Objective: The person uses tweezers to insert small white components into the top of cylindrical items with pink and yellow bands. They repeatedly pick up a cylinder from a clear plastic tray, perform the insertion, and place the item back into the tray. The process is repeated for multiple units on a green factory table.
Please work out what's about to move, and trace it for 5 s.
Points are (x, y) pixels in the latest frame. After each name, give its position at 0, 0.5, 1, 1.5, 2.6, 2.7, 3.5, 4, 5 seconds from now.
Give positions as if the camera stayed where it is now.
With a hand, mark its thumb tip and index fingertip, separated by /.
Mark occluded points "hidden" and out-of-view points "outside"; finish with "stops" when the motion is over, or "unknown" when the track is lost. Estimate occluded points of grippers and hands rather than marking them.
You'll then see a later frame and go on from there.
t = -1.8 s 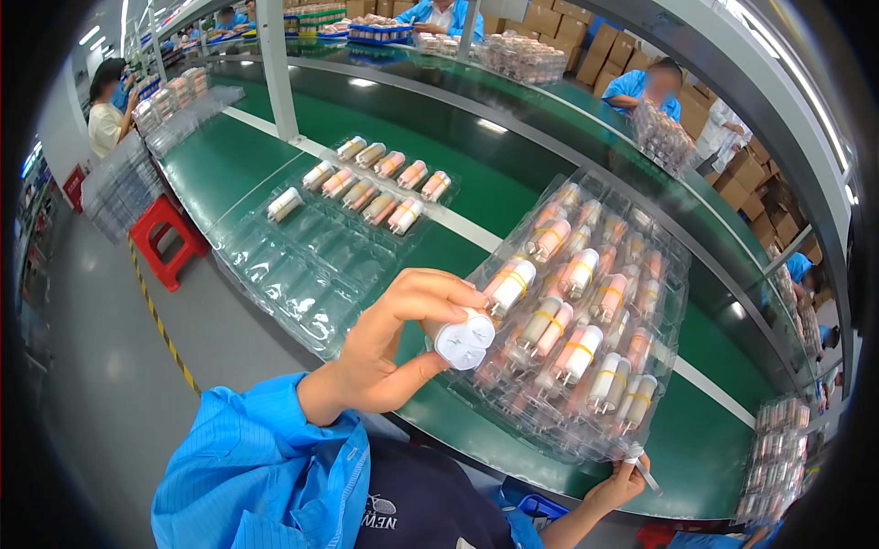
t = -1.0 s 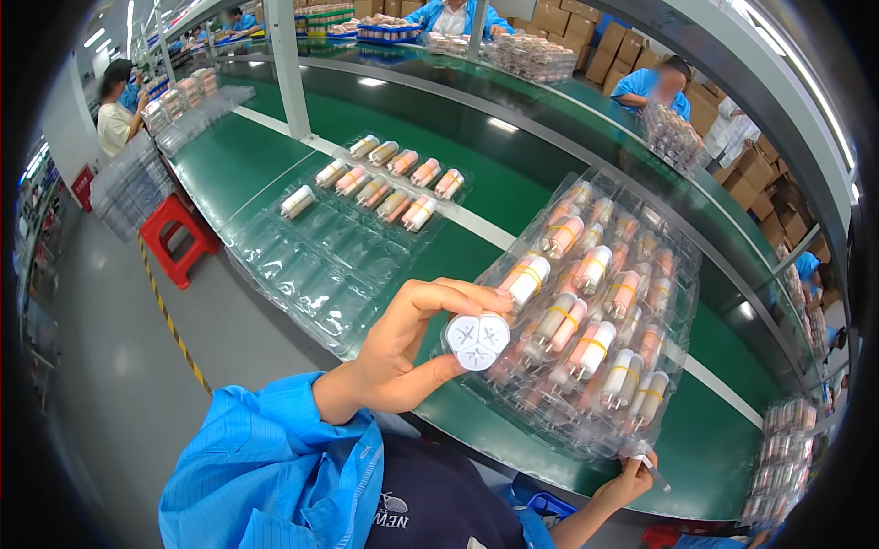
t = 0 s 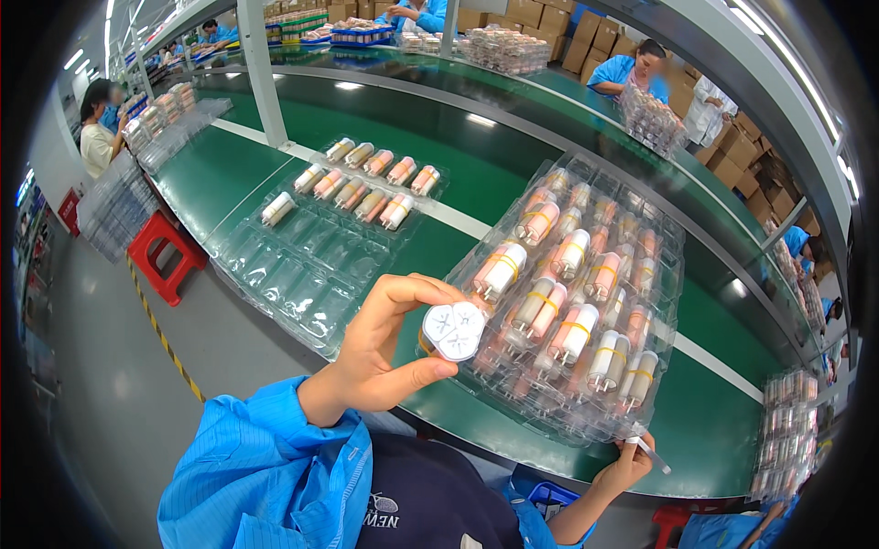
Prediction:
yellow-banded bundle of three cylinders: (450, 332) (447, 330) (458, 320) (629, 263) (635, 292) stops
yellow-banded bundle of three cylinders: (277, 209) (277, 209) (277, 209) (277, 209) (277, 209) (277, 209) (279, 205) (372, 326) (413, 402)
metal tweezers: (651, 454) (650, 454) (647, 453) (641, 452) (648, 456) (649, 455) (623, 485) (517, 436) (533, 509)
left hand: (456, 370)/(444, 301) (458, 372)/(440, 292) (473, 357)/(474, 274) (630, 287)/(633, 251) (592, 316)/(606, 271) (558, 288)/(571, 248) (288, 219)/(275, 199) (381, 353)/(387, 307) (409, 423)/(427, 381)
right hand: (633, 433)/(635, 428) (633, 432)/(634, 427) (630, 433)/(633, 428) (623, 432)/(629, 428) (630, 438)/(634, 433) (630, 438)/(634, 433) (598, 460)/(607, 453) (483, 423)/(494, 414) (497, 467)/(511, 461)

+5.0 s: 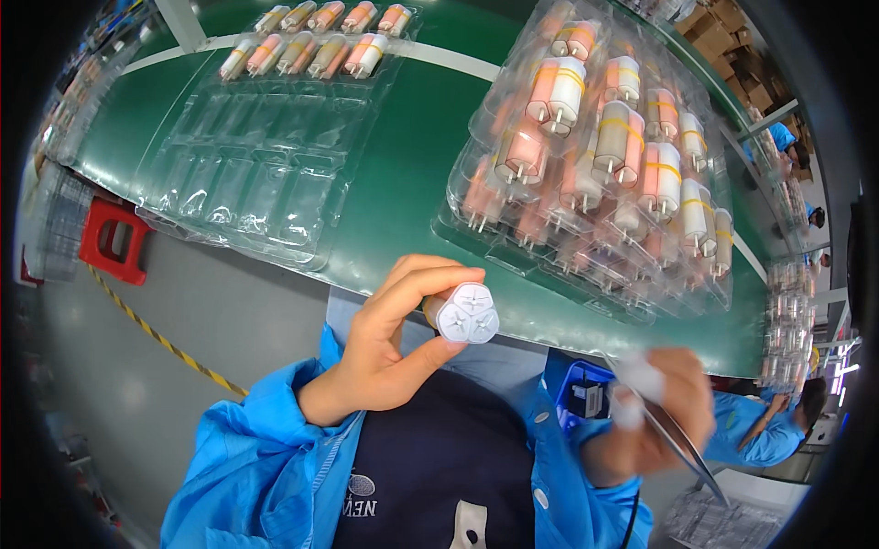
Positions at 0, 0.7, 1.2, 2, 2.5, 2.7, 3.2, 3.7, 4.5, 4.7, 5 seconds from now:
yellow-banded bundle of three cylinders: (461, 313) (471, 323) (470, 331) stops
metal tweezers: (669, 434) (637, 399) (611, 371) (580, 344) stops
left hand: (456, 342)/(469, 273) (460, 349)/(477, 288) (472, 365)/(489, 293) stops
right hand: (603, 383)/(628, 372) (695, 506)/(698, 469) (541, 378)/(567, 336) (518, 345)/(528, 317) (522, 342)/(530, 318) (523, 340)/(533, 317) (520, 339)/(528, 317) (520, 338)/(528, 314) (523, 341)/(530, 319) stops

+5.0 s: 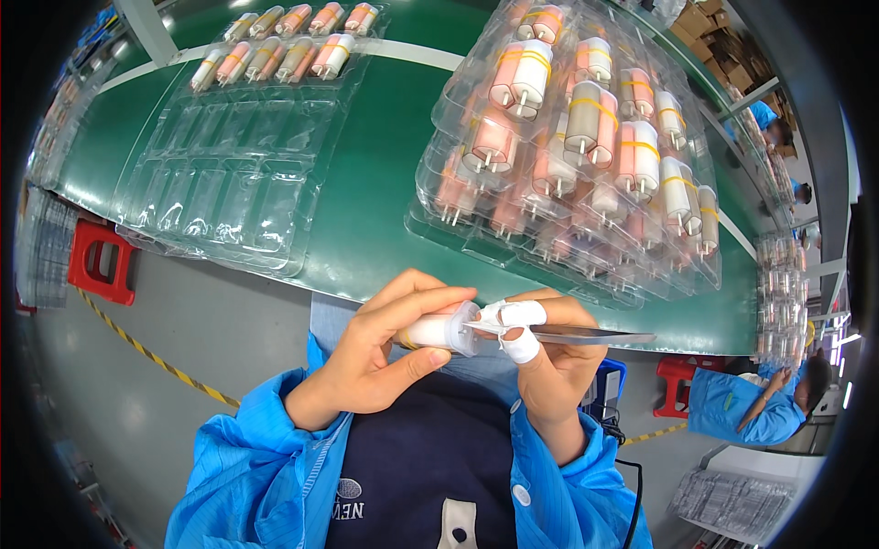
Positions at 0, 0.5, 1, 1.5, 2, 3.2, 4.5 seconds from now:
yellow-banded bundle of three cylinders: (441, 329) (440, 331) (440, 331) (424, 319) (426, 320) (467, 376) (461, 354)
left hand: (452, 358)/(470, 293) (453, 362)/(470, 295) (454, 362)/(470, 295) (435, 349)/(449, 282) (441, 352)/(452, 286) (470, 406)/(502, 349) (469, 385)/(493, 324)
right hand: (503, 334)/(511, 315) (502, 339)/(512, 317) (505, 342)/(514, 315) (511, 308)/(526, 294) (520, 312)/(543, 299) (529, 342)/(542, 315) (526, 323)/(536, 301)

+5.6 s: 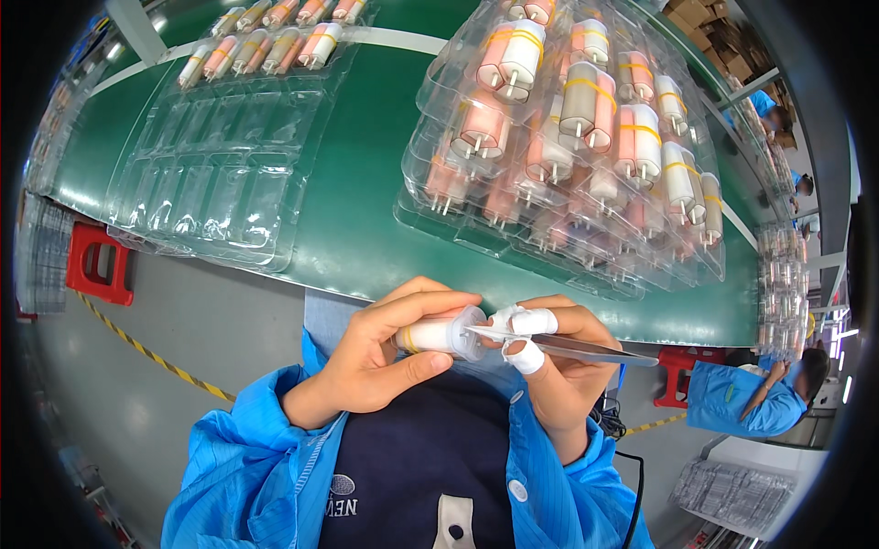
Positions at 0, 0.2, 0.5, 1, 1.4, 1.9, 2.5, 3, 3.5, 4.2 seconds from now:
metal tweezers: (562, 346) (561, 346) (561, 347) (557, 348) (558, 347) (576, 330) (569, 333) (568, 341) (566, 339) (566, 350)
right hand: (504, 347)/(518, 319) (506, 346)/(520, 320) (508, 349)/(520, 324) (503, 352)/(515, 328) (503, 346)/(511, 325) (531, 334)/(532, 311) (510, 342)/(526, 312) (507, 342)/(519, 313) (504, 338)/(512, 314) (499, 341)/(496, 321)

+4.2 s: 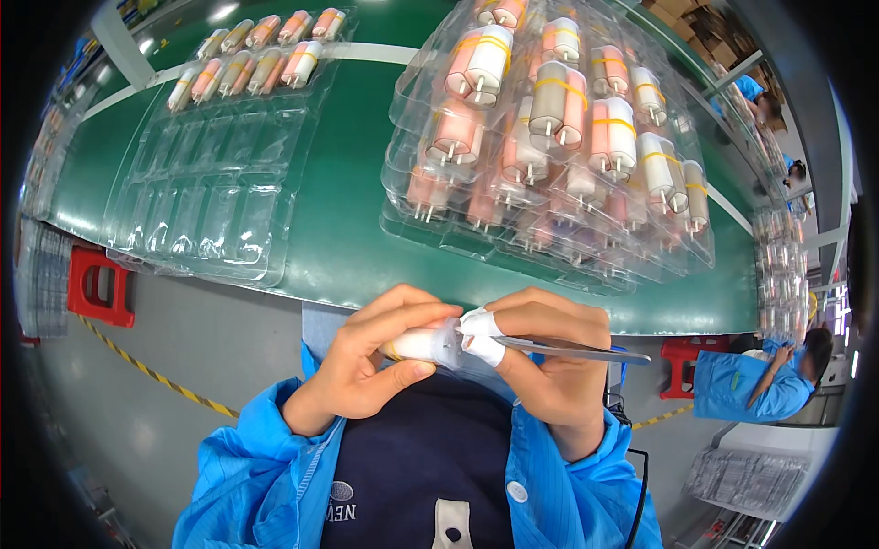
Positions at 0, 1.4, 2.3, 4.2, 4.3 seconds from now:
yellow-banded bundle of three cylinders: (426, 344) (433, 328) stops
metal tweezers: (555, 347) (552, 347) (549, 343) (558, 329) (559, 330)
left hand: (435, 371)/(455, 312) (439, 349)/(443, 299) (438, 344)/(447, 294) (448, 355)/(446, 294) (448, 355)/(447, 294)
right hand: (488, 342)/(484, 322) (482, 344)/(490, 315) (479, 337)/(479, 315) (494, 328)/(501, 306) (494, 329)/(501, 306)

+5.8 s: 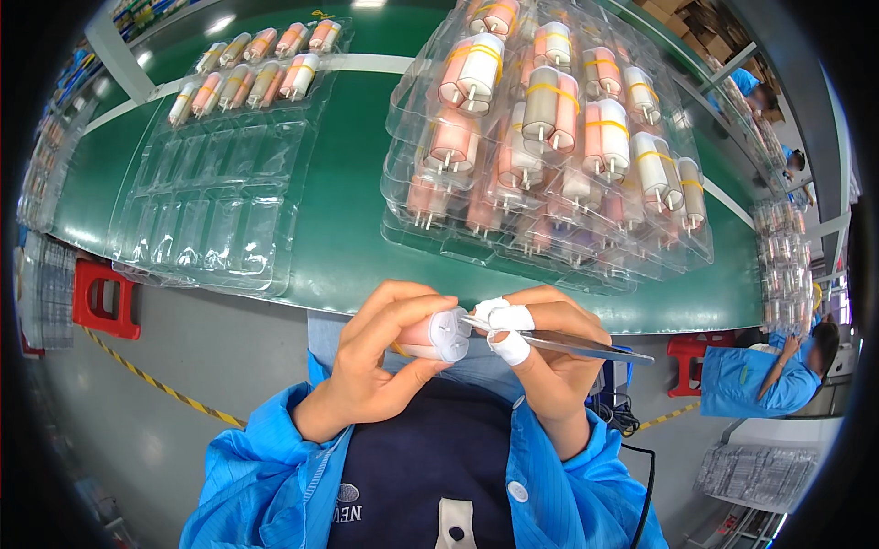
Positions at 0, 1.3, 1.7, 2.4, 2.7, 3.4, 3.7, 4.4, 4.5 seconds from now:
yellow-banded bundle of three cylinders: hidden (431, 337) (431, 338) (429, 340) (424, 334) (458, 372) (462, 380) (464, 392) (464, 392)
metal tweezers: (558, 342) (555, 350) (557, 354) (554, 350) (570, 329) (560, 318) (551, 326) (554, 344) (554, 344)
right hand: (494, 336)/(498, 315) (492, 341)/(494, 320) (494, 348)/(498, 324) (492, 346)/(495, 322) (519, 330)/(536, 295) (564, 300)/(546, 283) (536, 323)/(538, 295) (514, 368)/(534, 334) (517, 369)/(534, 335)

